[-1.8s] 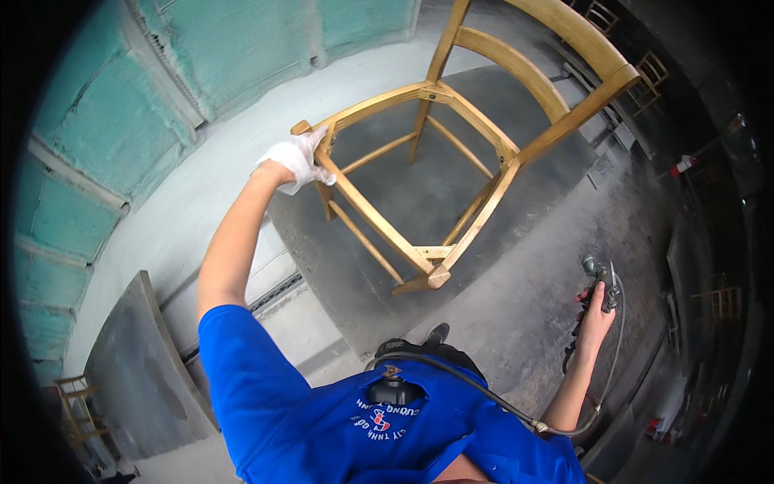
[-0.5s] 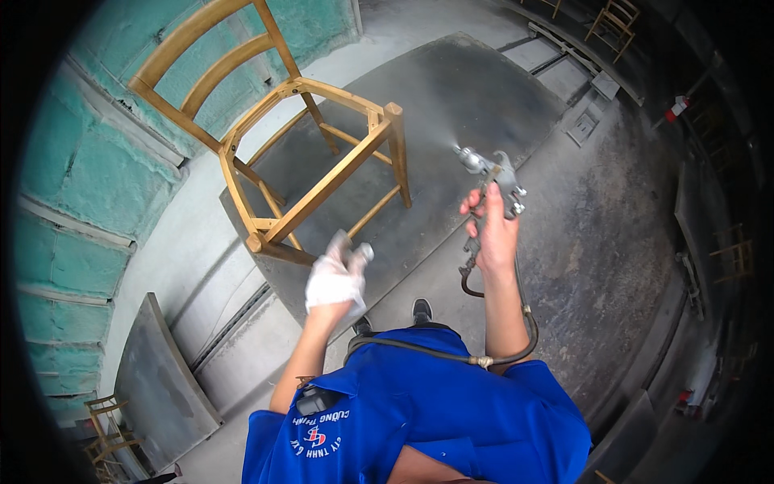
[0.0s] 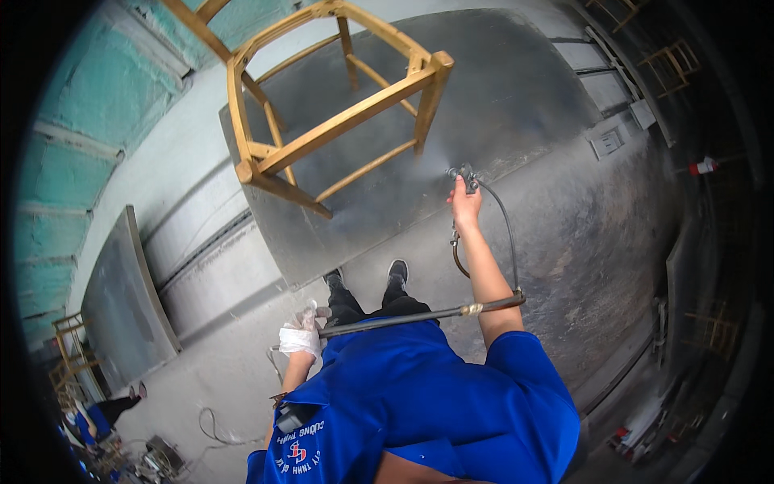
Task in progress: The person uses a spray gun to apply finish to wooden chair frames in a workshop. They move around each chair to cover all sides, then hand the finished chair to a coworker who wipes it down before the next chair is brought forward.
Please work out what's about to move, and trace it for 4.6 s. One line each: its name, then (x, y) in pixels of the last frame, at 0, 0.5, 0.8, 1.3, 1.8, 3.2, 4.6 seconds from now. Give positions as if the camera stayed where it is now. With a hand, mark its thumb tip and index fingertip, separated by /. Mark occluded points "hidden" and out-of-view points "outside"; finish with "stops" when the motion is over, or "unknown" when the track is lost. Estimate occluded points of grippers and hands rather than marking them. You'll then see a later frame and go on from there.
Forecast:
metal spray gun: (464, 180) (399, 176) (385, 203) (484, 130) (403, 166) (261, 242) (464, 106)
gray spray hose: (435, 315) (446, 316) (434, 369) (448, 360) (428, 375) (349, 448) (505, 333)
left hand: (309, 303)/(322, 316) (293, 312)/(303, 321) (294, 306)/(306, 318) (291, 288)/(306, 307) (283, 296)/(299, 316) (196, 326)/(220, 331) (289, 267)/(312, 286)
right hand: (458, 176)/(457, 178) (391, 181)/(395, 182) (373, 210)/(377, 208) (467, 135)/(474, 123) (404, 171)/(392, 182) (285, 266)/(249, 229) (451, 119)/(449, 88)

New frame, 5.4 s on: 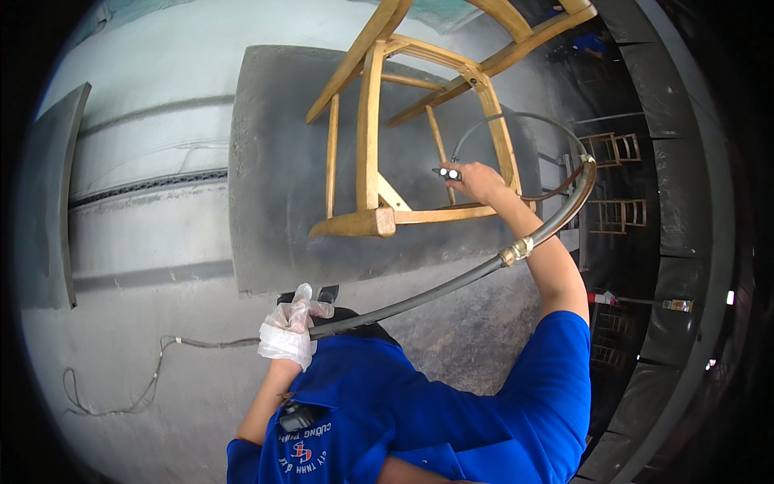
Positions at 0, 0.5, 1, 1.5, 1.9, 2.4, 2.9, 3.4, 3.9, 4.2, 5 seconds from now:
metal spray gun: (451, 174) (459, 87) (422, 124) (447, 138) (454, 116) (564, 232) (488, 165) (430, 155) (471, 218) (425, 231) (399, 181)
gray spray hose: (490, 266) (502, 286) (518, 247) (521, 258) (519, 257) (497, 349) (480, 288) (436, 264) (436, 325) (400, 360) (395, 345)
left hand: (304, 292)/(314, 318) (329, 290)/(334, 310) (400, 318)/(400, 332) (400, 328)/(401, 346) (392, 328)/(391, 341) (399, 310)/(394, 327) (404, 287)/(401, 305) (393, 285)/(395, 302) (360, 311)/(360, 325) (323, 324)/(324, 339) (292, 343)/(300, 359)
right hand: (450, 183)/(444, 164) (449, 95)/(452, 93) (416, 139)/(416, 136) (448, 154)/(438, 144) (452, 126)/(446, 118) (566, 231)/(555, 225) (490, 167)/(478, 166) (431, 149)/(422, 157) (473, 212)/(460, 214) (429, 228)/(416, 230) (399, 184)/(389, 186)

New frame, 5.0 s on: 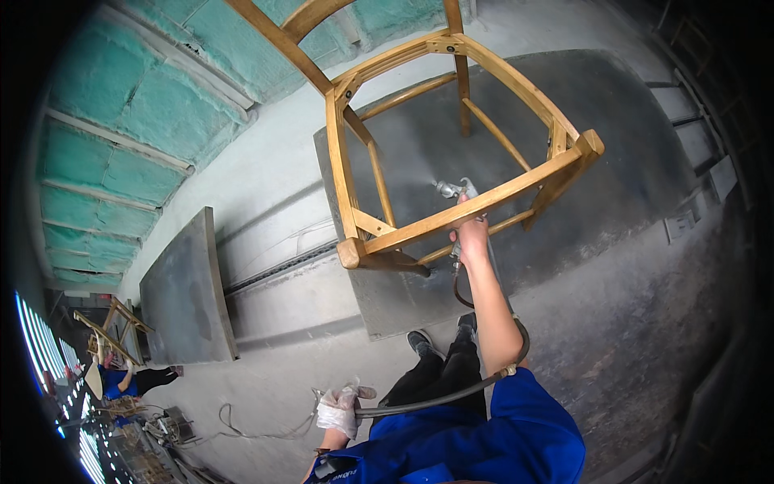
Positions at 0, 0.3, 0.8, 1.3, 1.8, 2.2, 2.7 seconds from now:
metal spray gun: (462, 196) (483, 249) (282, 265) (282, 186) outside hidden hidden
gray spray hose: (478, 387) (464, 421) outside (334, 431) (481, 429) (535, 321) (550, 298)
left hand: (353, 380)/(368, 395) (339, 376)/(351, 392) (249, 371)/(263, 381) (241, 365)/(253, 378) (288, 343)/(315, 360) (262, 327)/(290, 347) (261, 305)/(285, 331)
right hand: (462, 199)/(456, 206) (470, 258)/(479, 243) (314, 294)/(269, 259) (296, 202)/(273, 172) (218, 2)/outside unknown

